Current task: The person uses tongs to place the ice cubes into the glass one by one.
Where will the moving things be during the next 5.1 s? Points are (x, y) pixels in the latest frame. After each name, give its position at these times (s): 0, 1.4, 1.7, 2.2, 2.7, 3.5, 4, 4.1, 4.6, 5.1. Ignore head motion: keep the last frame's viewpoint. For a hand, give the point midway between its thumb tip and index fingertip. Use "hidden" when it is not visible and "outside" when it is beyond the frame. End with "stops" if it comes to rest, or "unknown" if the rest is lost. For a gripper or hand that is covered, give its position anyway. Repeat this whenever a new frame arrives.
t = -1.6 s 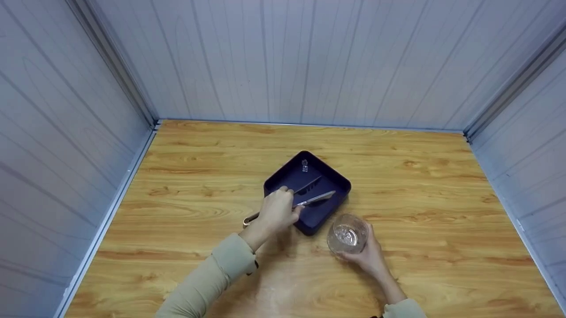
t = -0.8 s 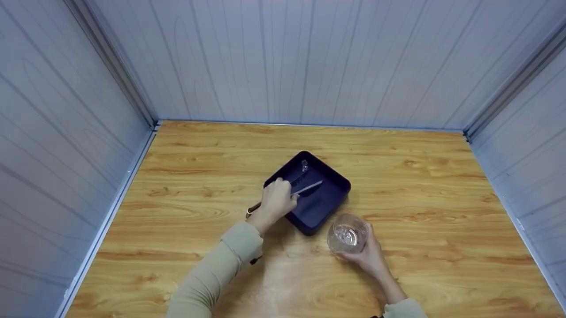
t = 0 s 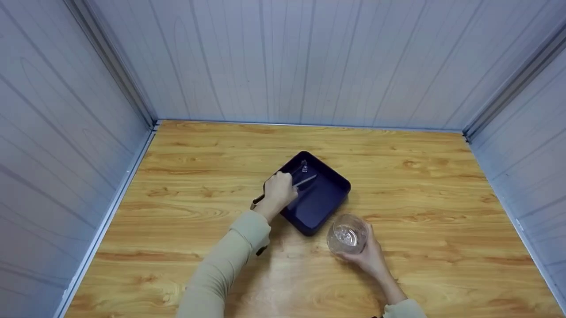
metal tongs: (289, 185) (289, 182) (288, 181) (288, 181) (286, 179) (290, 181) (298, 190) (300, 192) (307, 204) (315, 217)
clear ice cube: (305, 170) (305, 170) (304, 168) (304, 167) (304, 165) (314, 165) (329, 171) (332, 174) (345, 189) (355, 206)
left hand: (289, 186) (291, 175) (291, 175) (290, 175) (289, 176) (291, 180) (300, 191) (302, 193) (309, 208) (316, 221)

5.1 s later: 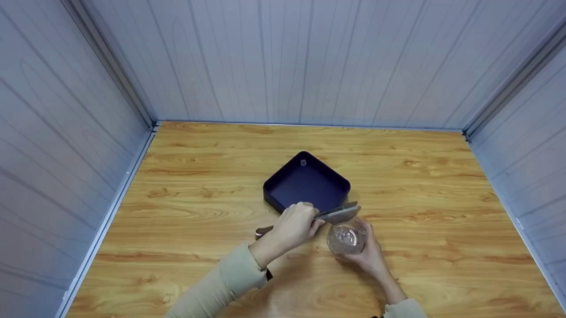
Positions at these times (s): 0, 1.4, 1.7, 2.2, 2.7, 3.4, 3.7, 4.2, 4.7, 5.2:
metal tongs: (315, 217) (314, 219) (305, 212) (291, 196) (286, 185) (286, 179) stops
left hand: (315, 221) (313, 220) (306, 211) (291, 196) (285, 186) (288, 179) (290, 175) stops

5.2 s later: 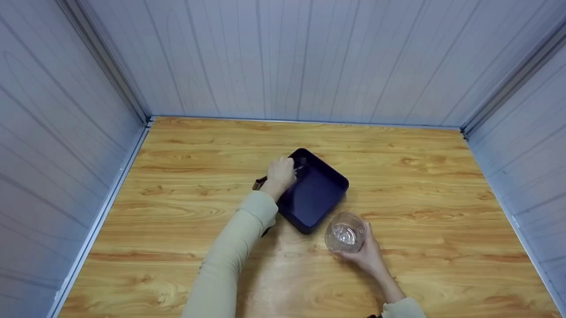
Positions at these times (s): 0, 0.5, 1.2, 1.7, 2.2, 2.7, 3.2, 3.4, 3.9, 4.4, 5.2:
metal tongs: (285, 173) (284, 172) (286, 171) (287, 172) (287, 173) (285, 172) (282, 172) (282, 173) (286, 183) (297, 198) (305, 223)
clear ice cube: (302, 160) (302, 160) (306, 163) (307, 163) (307, 163) (305, 162) (305, 162) (307, 163) (317, 169) (337, 186) (349, 217)
left hand: (290, 169) (290, 169) (292, 168) (292, 167) (292, 166) (290, 165) (284, 170) (283, 172) (286, 182) (298, 199) (305, 225)

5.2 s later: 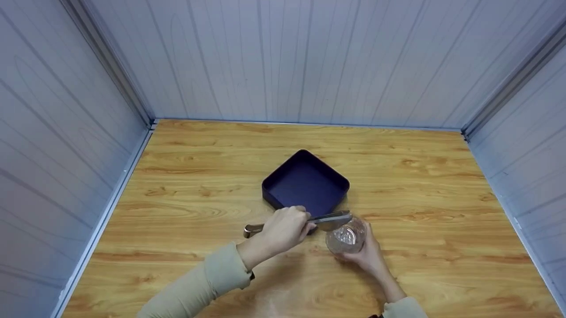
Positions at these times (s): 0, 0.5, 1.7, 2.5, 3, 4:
metal tongs: (306, 223) (308, 226) (289, 214) (245, 197) (233, 196) (232, 199)
left hand: (306, 224) (308, 228) (289, 210) (247, 194) (233, 193) (230, 198)

